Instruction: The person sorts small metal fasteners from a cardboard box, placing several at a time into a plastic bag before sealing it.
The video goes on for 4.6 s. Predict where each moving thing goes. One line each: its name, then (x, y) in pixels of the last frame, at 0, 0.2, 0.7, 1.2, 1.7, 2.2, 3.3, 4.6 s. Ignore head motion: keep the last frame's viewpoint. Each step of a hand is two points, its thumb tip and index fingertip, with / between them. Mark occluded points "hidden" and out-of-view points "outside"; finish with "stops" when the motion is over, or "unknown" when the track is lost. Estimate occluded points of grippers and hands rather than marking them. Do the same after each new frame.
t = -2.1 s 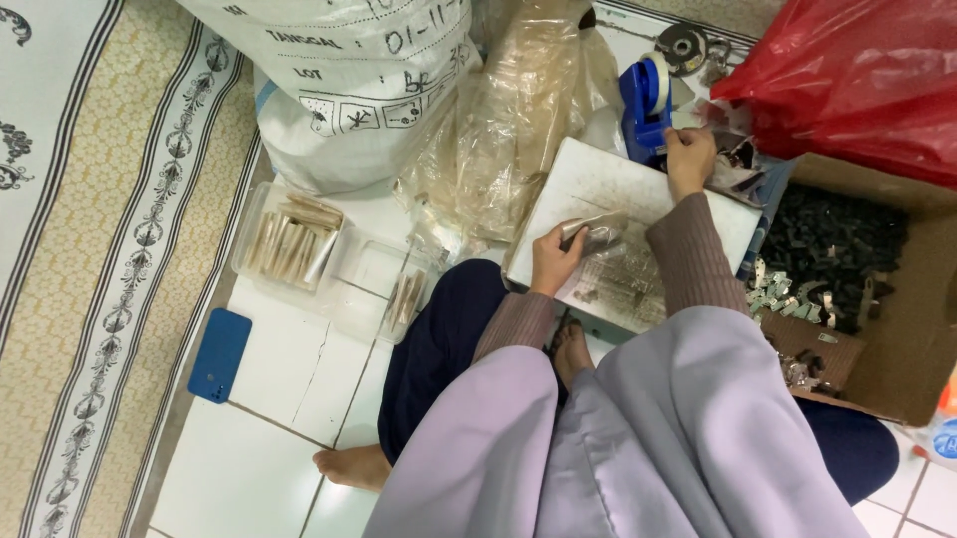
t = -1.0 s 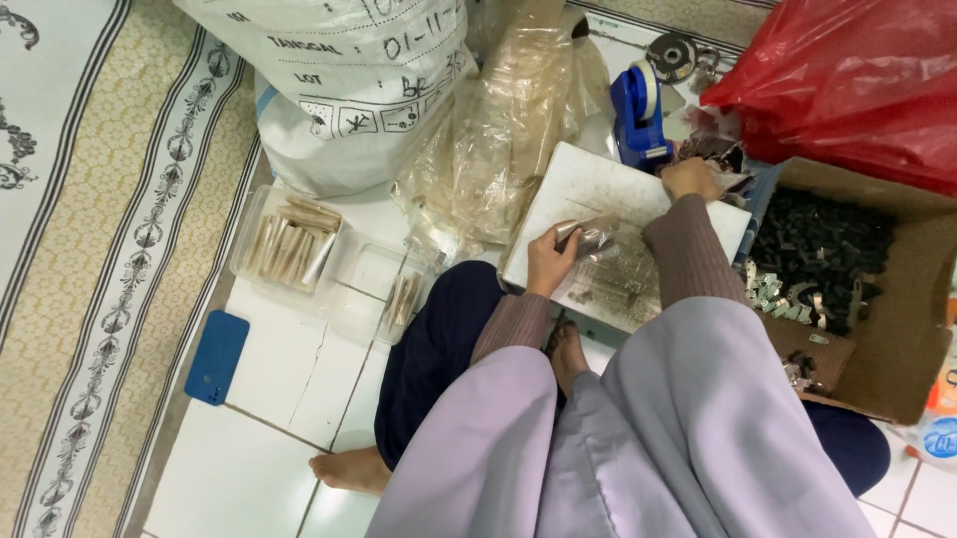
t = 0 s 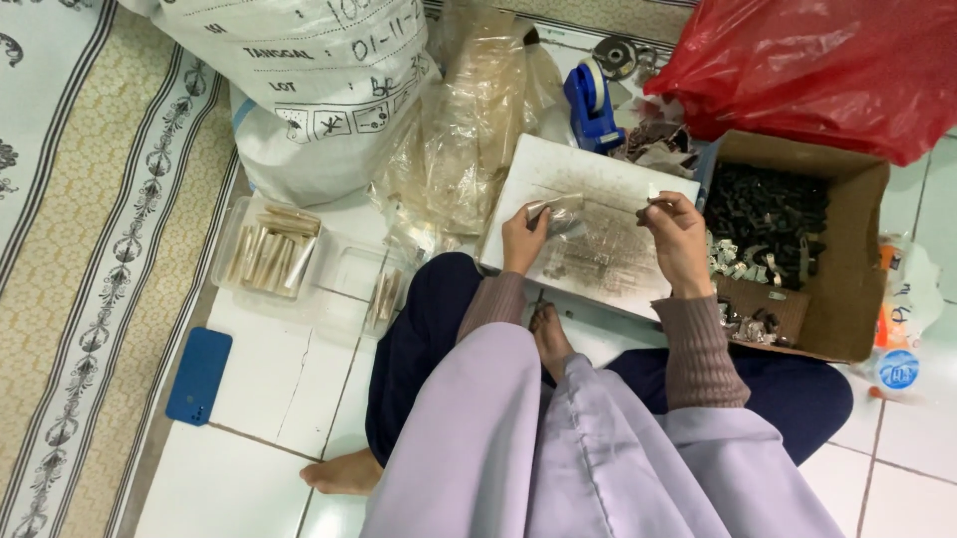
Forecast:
small clear plastic bag of fasteners: (558, 217) (556, 215) (598, 232) (604, 232) (605, 233) (599, 232) (512, 265) (373, 297)
piece of clear tape: (646, 209) (621, 237) (601, 240) hidden hidden hidden hidden hidden
left hand: (546, 210)/(542, 209) (539, 215)/(538, 214) (600, 229)/(604, 240) (597, 233)/(606, 232) (597, 234)/(604, 231) (583, 227)/(592, 248) (524, 271)/(518, 262) (373, 317)/(368, 319)
right hand: (649, 210)/(653, 199) (625, 239)/(627, 226) (603, 238)/(603, 231) (606, 232)/(606, 228) (605, 234)/(606, 236) (607, 245)/(639, 237) (531, 256)/(521, 247) (382, 283)/(374, 280)

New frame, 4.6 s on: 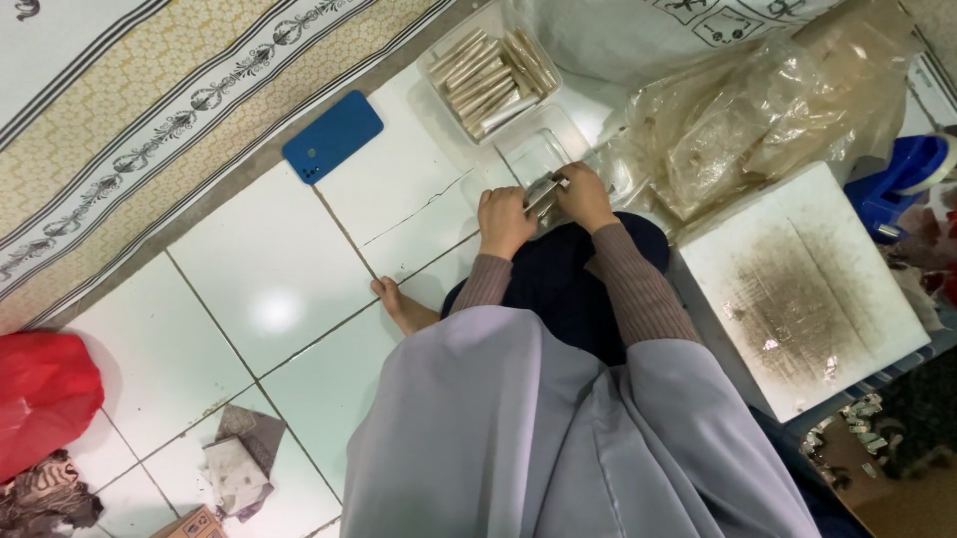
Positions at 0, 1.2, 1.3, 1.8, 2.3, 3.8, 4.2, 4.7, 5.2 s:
small clear plastic bag of fasteners: (544, 193) (556, 196) (556, 195) (638, 214) stops
left hand: (531, 211)/(526, 209) (561, 216)/(543, 190) (560, 218)/(544, 191) (573, 203)/(559, 163) (801, 312)/(803, 266) (813, 384)/(811, 383) (795, 388)/(795, 387) (866, 421)/(879, 400) (780, 386)/(775, 384)
right hand: (560, 186)/(554, 178) (566, 181)/(564, 172) (567, 184)/(561, 175) (607, 196)/(608, 171) (839, 338)/(874, 319) (798, 401)/(807, 394) (800, 405)/(807, 393) (900, 423)/(911, 421) (923, 437)/(933, 434)

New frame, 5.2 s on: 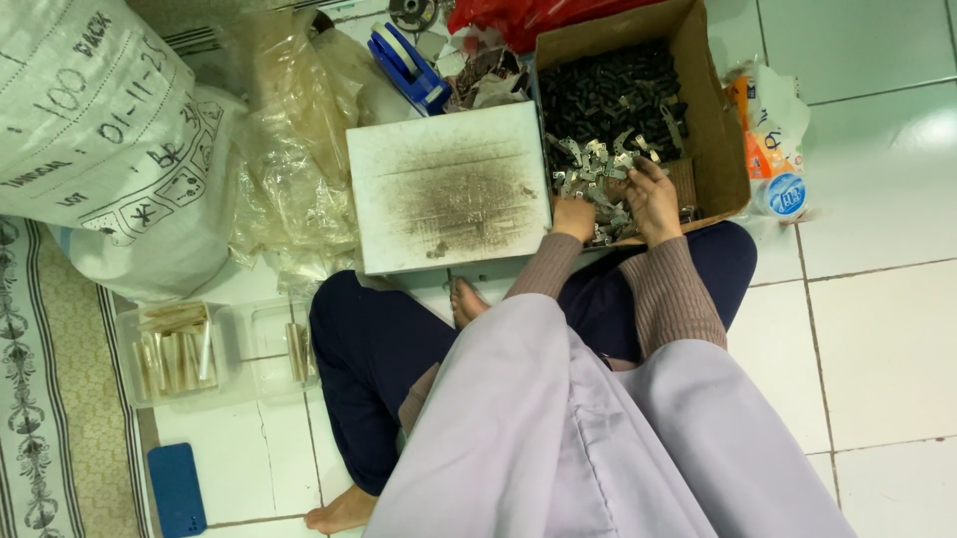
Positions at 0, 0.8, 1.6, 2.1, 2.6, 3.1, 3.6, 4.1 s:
left hand: (580, 224)/(579, 226) (591, 206)/(593, 208) (609, 167)/(604, 160) (607, 174)/(606, 158) (618, 176)/(611, 171) (616, 178)/(608, 184) (621, 178)/(616, 174) (609, 171)/(609, 157)
right hand: (627, 170)/(635, 154) (597, 214)/(602, 190) (619, 171)/(625, 163) (618, 179)/(621, 164) (620, 178)/(622, 169) stops

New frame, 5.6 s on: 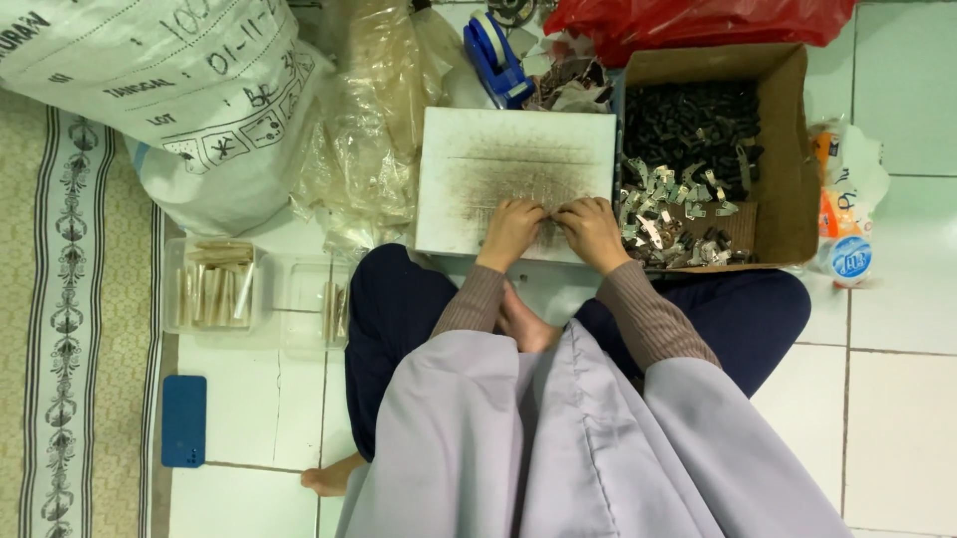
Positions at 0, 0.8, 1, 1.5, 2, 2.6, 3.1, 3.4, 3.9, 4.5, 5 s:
small silver metal fastener: hidden hidden hidden hidden (656, 220) (664, 214) (617, 195) (549, 209) stops
left hand: (538, 222)/(545, 217) (641, 226)/(654, 203) (624, 231)/(625, 226) (635, 227)/(630, 225) (658, 237)/(657, 215) (664, 221)/(661, 213) (590, 205)/(590, 201) (540, 216)/(539, 210) (571, 200)/(567, 183) (657, 222)/(669, 206) (644, 228)/(651, 216)
right hand: (560, 218)/(555, 217) (642, 235)/(651, 206) (639, 235)/(641, 215) (641, 234)/(649, 214) (655, 219)/(660, 210) (664, 215)/(669, 202) (619, 198)/(622, 187) (557, 207)/(554, 204) (585, 202)/(586, 186) (637, 235)/(629, 228) (635, 239)/(631, 237)

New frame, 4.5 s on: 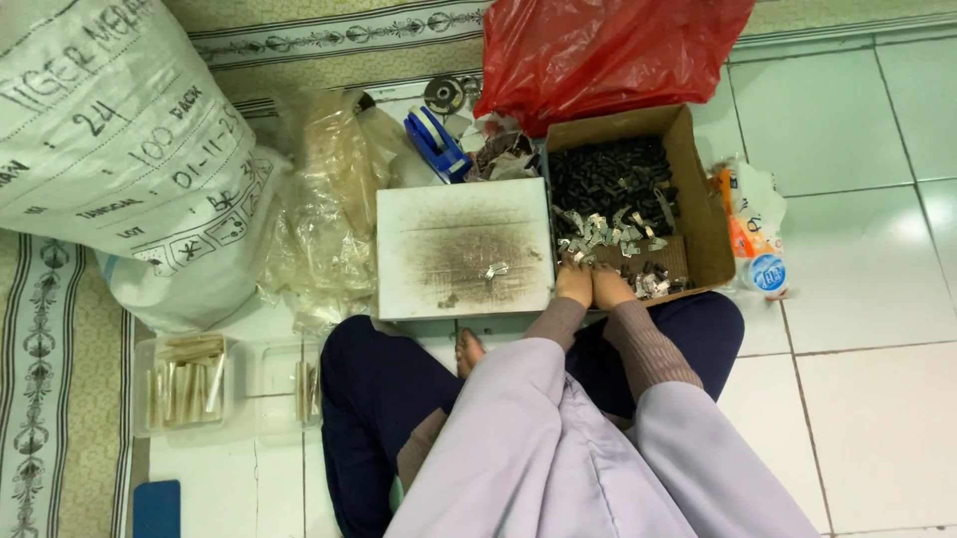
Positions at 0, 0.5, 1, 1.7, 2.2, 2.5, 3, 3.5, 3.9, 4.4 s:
small silver metal fastener: hidden hidden hidden hidden hidden hidden (601, 249) (610, 213) (607, 222) (506, 266)
left hand: (601, 265)/(608, 249) (592, 271)/(596, 260) (584, 275)/(585, 267) (577, 281)/(577, 278) (582, 271)/(584, 266) (584, 265)/(583, 269) (600, 248)/(597, 246) (611, 225)/(601, 210) (608, 224)/(601, 216) (494, 267)/(483, 272)
right hand: (590, 278)/(583, 272) (590, 282)/(586, 280) (587, 281)/(591, 273) (588, 270)/(594, 252) (590, 262)/(594, 251) (592, 262)/(595, 255) (603, 249)/(602, 247) (623, 224)/(626, 208) (610, 226)/(609, 216) (516, 263)/(518, 257)

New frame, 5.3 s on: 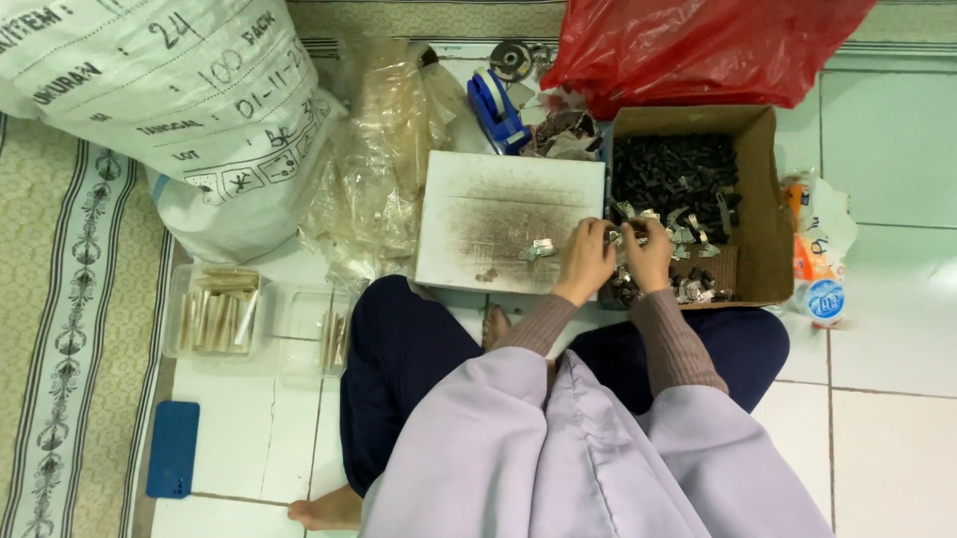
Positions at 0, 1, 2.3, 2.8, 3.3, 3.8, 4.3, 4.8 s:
small silver metal fastener: hidden hidden hidden (654, 244) (631, 241) (542, 243) stops
left hand: (610, 245)/(611, 227) (629, 275)/(632, 275) (650, 241)/(647, 235) (653, 241)/(653, 238) (629, 249)/(624, 234) (533, 252)/(528, 245) (640, 244)/(646, 230) (626, 256)/(627, 253)
right hand: (624, 221)/(628, 220) (649, 245)/(653, 245) (658, 241)/(659, 237) (653, 247)/(656, 237) (633, 245)/(640, 235) (546, 250)/(548, 243) (636, 236)/(640, 214) (641, 251)/(646, 236)

